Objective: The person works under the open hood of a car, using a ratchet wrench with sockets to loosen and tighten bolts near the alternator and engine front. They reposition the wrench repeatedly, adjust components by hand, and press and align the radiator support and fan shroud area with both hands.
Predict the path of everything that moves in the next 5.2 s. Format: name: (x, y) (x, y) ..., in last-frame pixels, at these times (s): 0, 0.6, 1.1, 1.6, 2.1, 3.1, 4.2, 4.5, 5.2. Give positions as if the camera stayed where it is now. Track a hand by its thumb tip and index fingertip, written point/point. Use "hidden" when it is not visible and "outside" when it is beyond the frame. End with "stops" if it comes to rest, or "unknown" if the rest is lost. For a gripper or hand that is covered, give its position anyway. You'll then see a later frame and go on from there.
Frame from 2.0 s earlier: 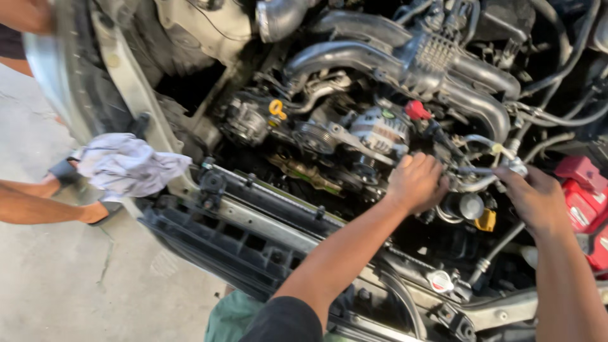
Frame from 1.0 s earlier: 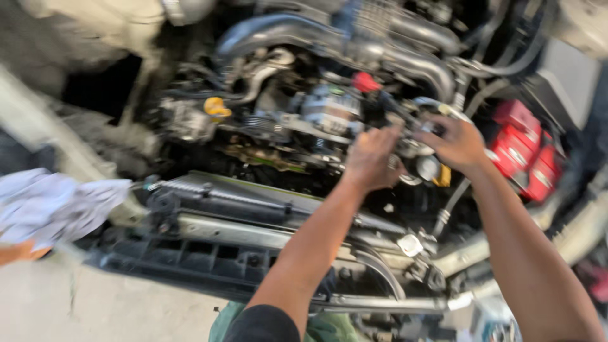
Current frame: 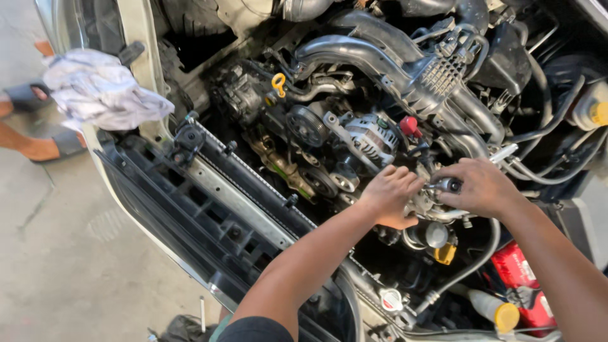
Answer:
chrome ratchet wrench with extension and socket: (470, 174) (477, 182) (481, 189) (475, 183) (486, 183) (479, 159) (484, 159) (490, 221) (490, 195)
left hand: (413, 223)/(420, 180) (426, 223)/(424, 184) (431, 220)/(431, 183) (432, 219)/(431, 185) (434, 223)/(434, 184) (436, 226)/(434, 187) (436, 228)/(435, 189) stops
right hand: (440, 199)/(436, 181) (450, 189)/(458, 188) (452, 203)/(455, 179) (441, 189)/(458, 188) (455, 206)/(456, 190) (469, 208)/(463, 193) (474, 211)/(469, 194) (452, 189)/(457, 202) (446, 199)/(455, 196)

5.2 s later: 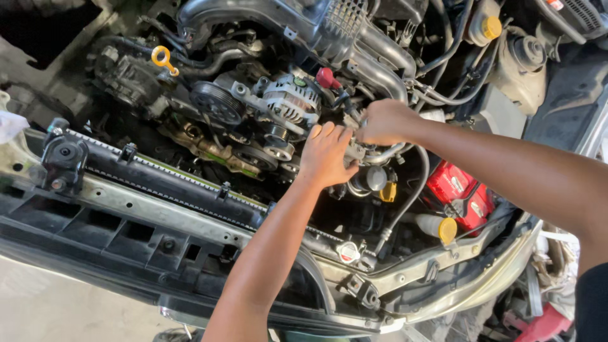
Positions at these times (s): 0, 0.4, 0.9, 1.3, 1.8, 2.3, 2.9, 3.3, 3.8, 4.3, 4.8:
chrome ratchet wrench with extension and socket: (394, 123) (394, 151) (390, 106) (393, 163) (401, 132) (396, 101) (401, 145) (399, 122) (402, 104) (375, 83) (395, 148)
left hand: (356, 164)/(350, 130) (353, 164)/(349, 132) (354, 164)/(348, 132) (351, 163)/(347, 131) (351, 158)/(351, 126) (350, 152)/(350, 117) stops
right hand: (359, 138)/(367, 133) (353, 134)/(359, 139) (364, 140)/(373, 135) (359, 145)/(368, 149) (360, 140)/(369, 141) (375, 141)/(379, 130) (362, 112)/(361, 130) (371, 130)/(372, 120) (376, 138)/(365, 122) (374, 140)/(360, 122) (360, 111)/(366, 142)

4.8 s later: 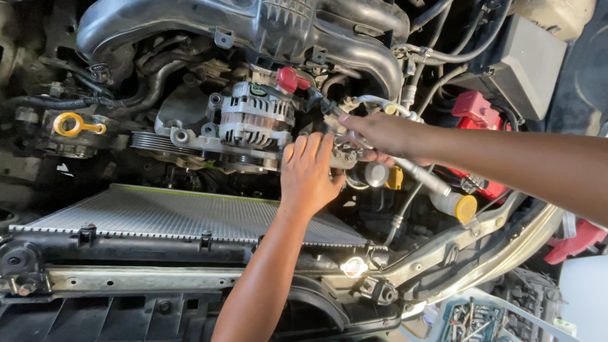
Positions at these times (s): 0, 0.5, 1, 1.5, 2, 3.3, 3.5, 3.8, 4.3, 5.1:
chrome ratchet wrench with extension and socket: (394, 160) (383, 94) (347, 89) (358, 86) (377, 140) (350, 89) (380, 101) (396, 160) (390, 167) (391, 170)
left hand: (340, 178)/(330, 135) (339, 174)/(329, 130) stops
right hand: (342, 122)/(358, 153) (371, 171)/(360, 148) (364, 157)/(357, 143) (360, 153)/(360, 139) (339, 143)/(346, 149) (365, 144)/(364, 138) (371, 157)/(371, 149) (343, 151)/(353, 161) (341, 141)/(358, 154) (351, 151)/(359, 158)

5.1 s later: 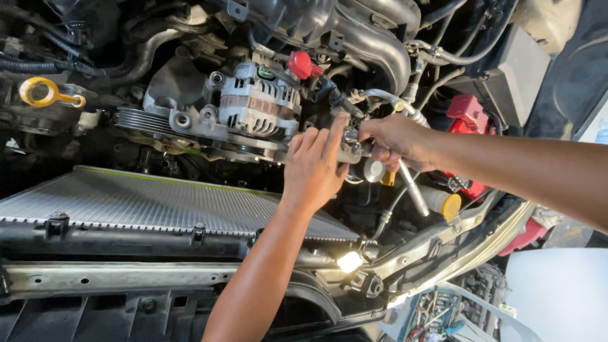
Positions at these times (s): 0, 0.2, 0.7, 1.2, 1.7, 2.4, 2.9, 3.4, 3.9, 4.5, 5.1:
chrome ratchet wrench with extension and socket: (399, 166) (404, 120) (394, 118) (389, 122) (401, 87) (403, 160) (402, 166) (384, 73) (357, 79) (404, 152) (404, 96)
right hand: (359, 143)/(366, 151) (363, 151)/(368, 135) (357, 141)/(365, 136) (366, 141)/(364, 125) (386, 163)/(359, 142) (355, 139)/(357, 143) (353, 123)/(355, 128) (384, 130)/(385, 123) (370, 144)/(375, 133) (359, 138)/(368, 142) (370, 145)/(372, 132)

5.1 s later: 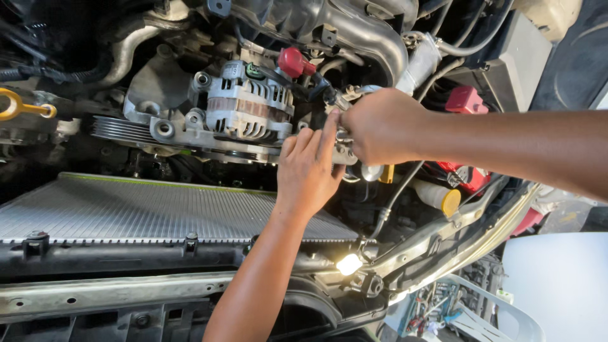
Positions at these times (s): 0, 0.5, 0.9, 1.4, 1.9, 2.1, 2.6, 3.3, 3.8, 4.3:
chrome ratchet wrench with extension and socket: (399, 95) (404, 92) (445, 112) (454, 227) (433, 237) (443, 239) (461, 254) (469, 264) (478, 205) (414, 174)
left hand: (341, 165)/(335, 109) (343, 166)/(337, 106) (347, 168)/(338, 130) (374, 156)/(358, 132) (355, 131)/(338, 126) (348, 130)/(335, 126) (349, 140)/(336, 134) (352, 134)/(336, 129) (357, 124)/(347, 121) (320, 107)/(318, 98)
right hand: (365, 147)/(366, 133) (381, 149)/(368, 134) (408, 154)/(405, 140) (429, 233)/(429, 215) (414, 243)/(414, 228) (424, 243)/(423, 226) (443, 259)/(440, 238) (455, 270)/(452, 250) (472, 211)/(449, 185) (401, 171)/(390, 161)

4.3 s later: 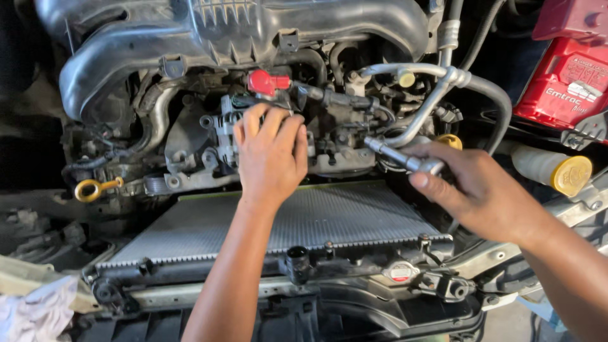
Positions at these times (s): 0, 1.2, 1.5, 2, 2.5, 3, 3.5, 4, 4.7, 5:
chrome ratchet wrench with extension and socket: (437, 173) (378, 173) (395, 186) (405, 172) (408, 173) (405, 174) (405, 174) (427, 179) (422, 191) (416, 182)
left hand: (304, 131)/(301, 121) (293, 138)/(288, 126) (339, 167)/(336, 138) (350, 161)/(345, 143) (353, 166)/(351, 155) (352, 164)/(351, 150) (367, 177)/(366, 136) (375, 182)/(371, 143) (375, 168)/(382, 119) (354, 162)/(356, 144)
right hand: (410, 177)/(411, 159) (324, 138)/(327, 142) (344, 122)/(348, 131) (386, 174)/(381, 139) (388, 181)/(391, 165) (384, 185)/(380, 171) (390, 182)/(382, 167) (423, 191)/(429, 160) (425, 216)/(422, 203) (418, 211)/(402, 198)

